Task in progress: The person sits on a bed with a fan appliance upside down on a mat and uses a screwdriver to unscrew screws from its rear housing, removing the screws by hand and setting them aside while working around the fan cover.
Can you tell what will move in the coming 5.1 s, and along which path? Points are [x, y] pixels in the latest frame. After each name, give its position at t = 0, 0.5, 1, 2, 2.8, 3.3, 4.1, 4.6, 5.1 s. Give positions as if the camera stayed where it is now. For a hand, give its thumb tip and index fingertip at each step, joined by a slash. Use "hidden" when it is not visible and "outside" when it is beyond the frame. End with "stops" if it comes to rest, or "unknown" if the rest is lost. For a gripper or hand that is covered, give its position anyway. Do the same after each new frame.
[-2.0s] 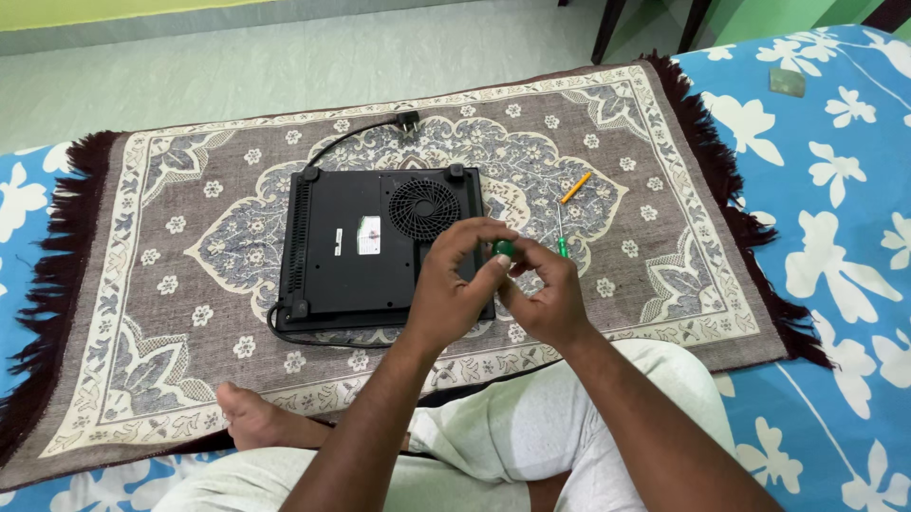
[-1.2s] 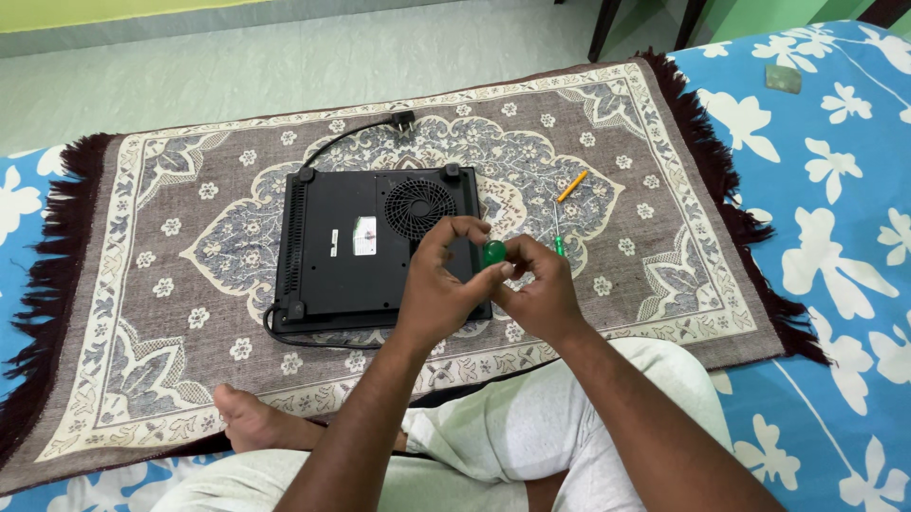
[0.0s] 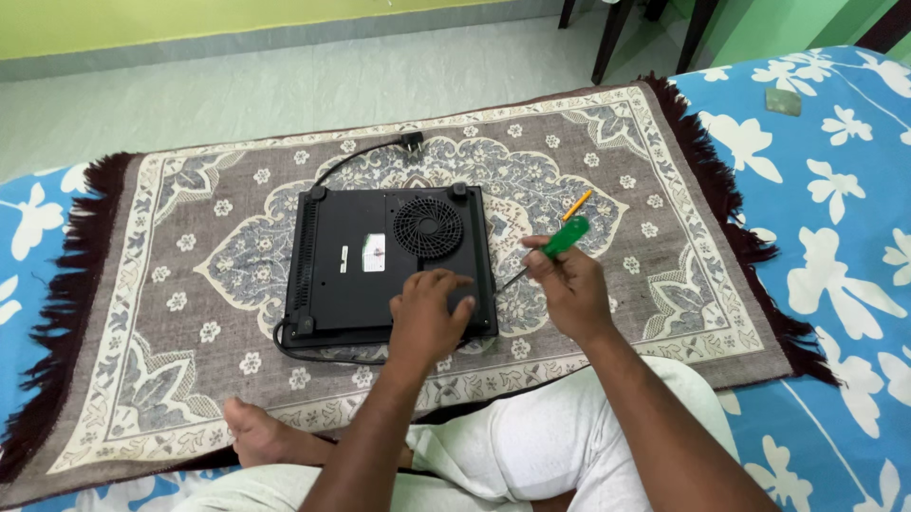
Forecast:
black appliance with fan grille and cord: [387, 265] [387, 265] [394, 259] [364, 277] [344, 275] stops
large green-handled screwdriver: [551, 250] [536, 180] [514, 157] [506, 186] [468, 266] [451, 279] stops
left hand: [470, 304]/[466, 283] [484, 328]/[471, 286] [487, 335]/[473, 299] [361, 395]/[362, 371] [289, 351]/[301, 337] [348, 336]/[347, 314] [449, 281]/[453, 258] [458, 288]/[434, 267] [446, 284]/[448, 264]
right hand: [534, 254]/[525, 246] [522, 181]/[523, 169] [501, 160]/[501, 153] [495, 196]/[493, 193] [454, 281]/[449, 275] [440, 298]/[431, 285] [444, 298]/[440, 270] [447, 290]/[437, 275] [442, 304]/[441, 273]

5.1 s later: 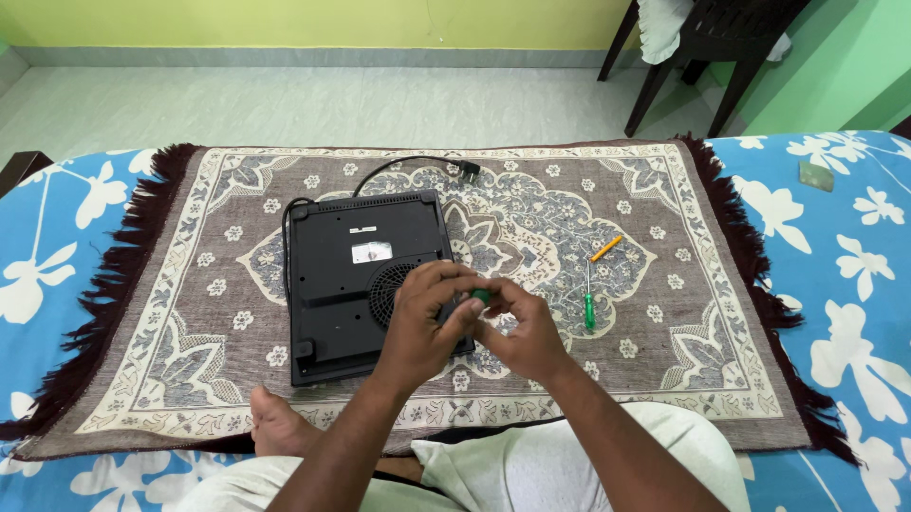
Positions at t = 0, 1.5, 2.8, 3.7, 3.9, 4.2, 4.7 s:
large green-handled screwdriver: [481, 297] [474, 296] [477, 299] [465, 291] [461, 291] [466, 293] [471, 293]
left hand: [478, 306]/[483, 286] [474, 308]/[481, 285] [482, 313]/[473, 286] [467, 302]/[467, 274] [470, 302]/[470, 274] [474, 307]/[474, 278] [469, 305]/[471, 281]

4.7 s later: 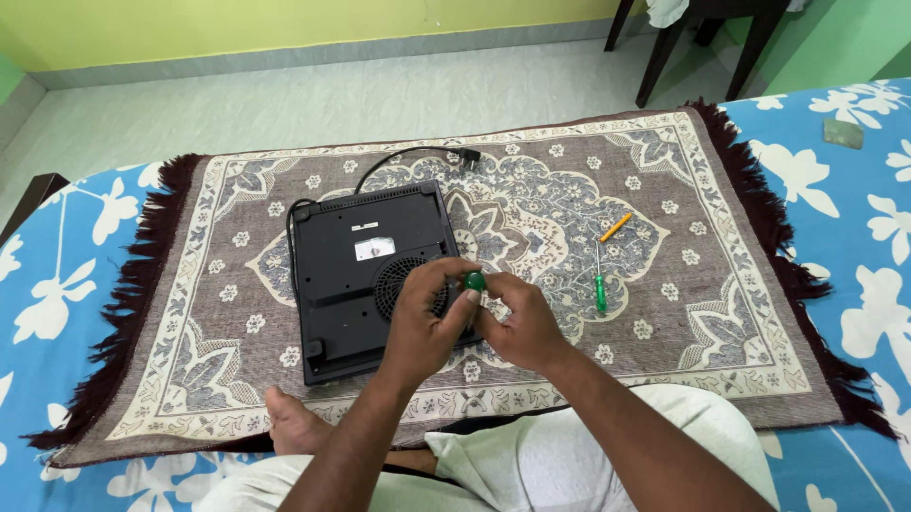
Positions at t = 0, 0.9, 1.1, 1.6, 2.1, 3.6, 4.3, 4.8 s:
large green-handled screwdriver: [474, 283] [474, 285] [473, 282] [481, 287] [476, 285] [482, 279] [526, 253] [529, 252]
left hand: [472, 296]/[472, 272] [474, 302]/[468, 260] [469, 296]/[472, 266] [469, 304]/[478, 265] [479, 302]/[459, 279] [480, 303]/[461, 278] [453, 341]/[458, 330] [461, 367]/[464, 333]
right hand: [471, 307]/[468, 290] [468, 311]/[475, 289] [471, 310]/[468, 294] [475, 310]/[473, 294] [468, 307]/[475, 291] [476, 297]/[484, 289] [520, 258]/[528, 255] [524, 257]/[533, 251]

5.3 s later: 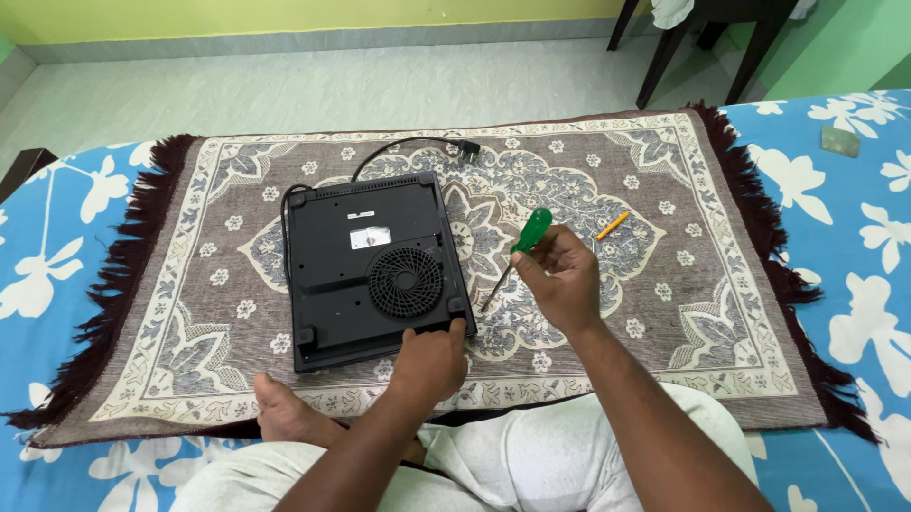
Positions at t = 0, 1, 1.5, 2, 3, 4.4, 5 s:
large green-handled screwdriver: [520, 249] [523, 249] [547, 264] [519, 244] [480, 276] [470, 279] [466, 282]
left hand: [458, 360]/[455, 320] [417, 297]/[409, 275] [311, 272]/[289, 258] [353, 274]/[332, 254] [451, 279]/[454, 246] [486, 295]/[471, 263] [487, 295]/[458, 272]
right hand: [515, 256]/[524, 250] [517, 254]/[521, 244] [537, 272]/[545, 258] [522, 253]/[510, 238] [482, 286]/[467, 269] [464, 317]/[469, 285] [471, 307]/[475, 282]

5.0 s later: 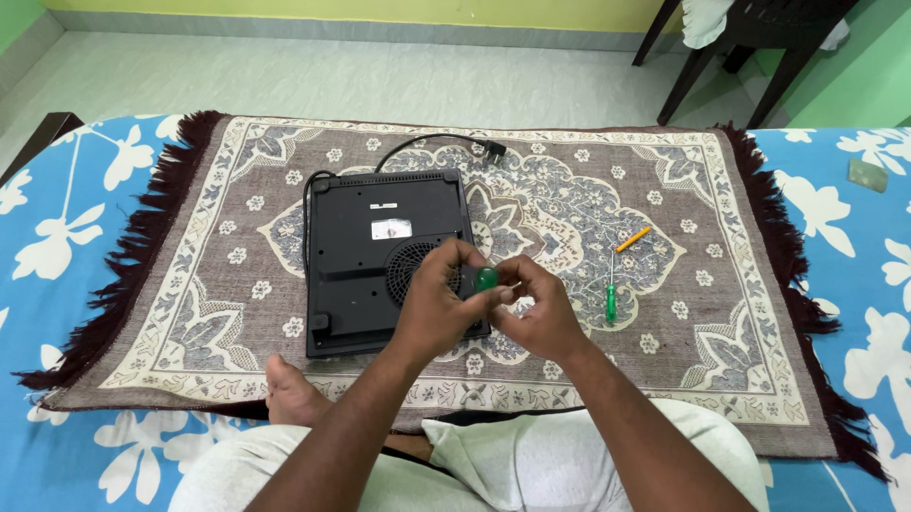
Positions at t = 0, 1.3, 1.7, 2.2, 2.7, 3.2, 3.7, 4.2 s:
large green-handled screwdriver: [485, 282] [474, 292] [512, 270] [553, 264] stops
small green-handled screwdriver: [611, 289] [611, 289] [611, 289] [580, 303] [554, 317] [530, 328] [519, 316] [491, 318]
left hand: [508, 297]/[479, 271] [515, 305]/[501, 260] [499, 286]/[482, 250] [466, 326]/[456, 280] [462, 331]/[458, 286] stops
right hand: [488, 308]/[494, 283] [481, 318]/[483, 302] [498, 287]/[497, 285] [575, 256]/[584, 247] [591, 268]/[584, 249] [527, 326]/[515, 320] [514, 315]/[507, 310] [501, 314]/[493, 307]

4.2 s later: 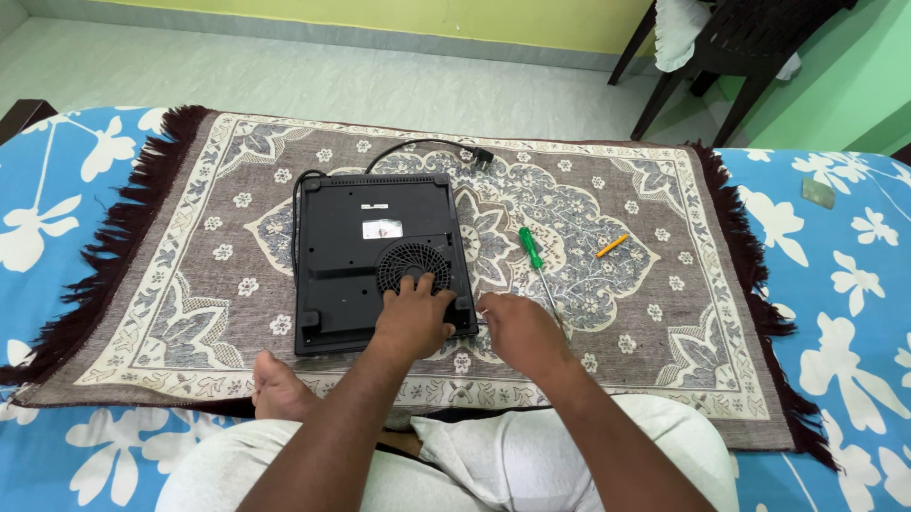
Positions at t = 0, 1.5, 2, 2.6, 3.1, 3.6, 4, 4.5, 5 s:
small green-handled screwdriver: [483, 316] hidden hidden hidden [487, 324] [497, 308] [512, 324] [505, 325] [503, 326]
right hand: [488, 314]/[480, 307] [490, 313]/[491, 313] [480, 312]/[485, 304] [483, 310]/[484, 304] [487, 319]/[488, 321] [512, 311]/[505, 313] [511, 325]/[508, 327] [501, 328]/[499, 328] [500, 329]/[496, 327]

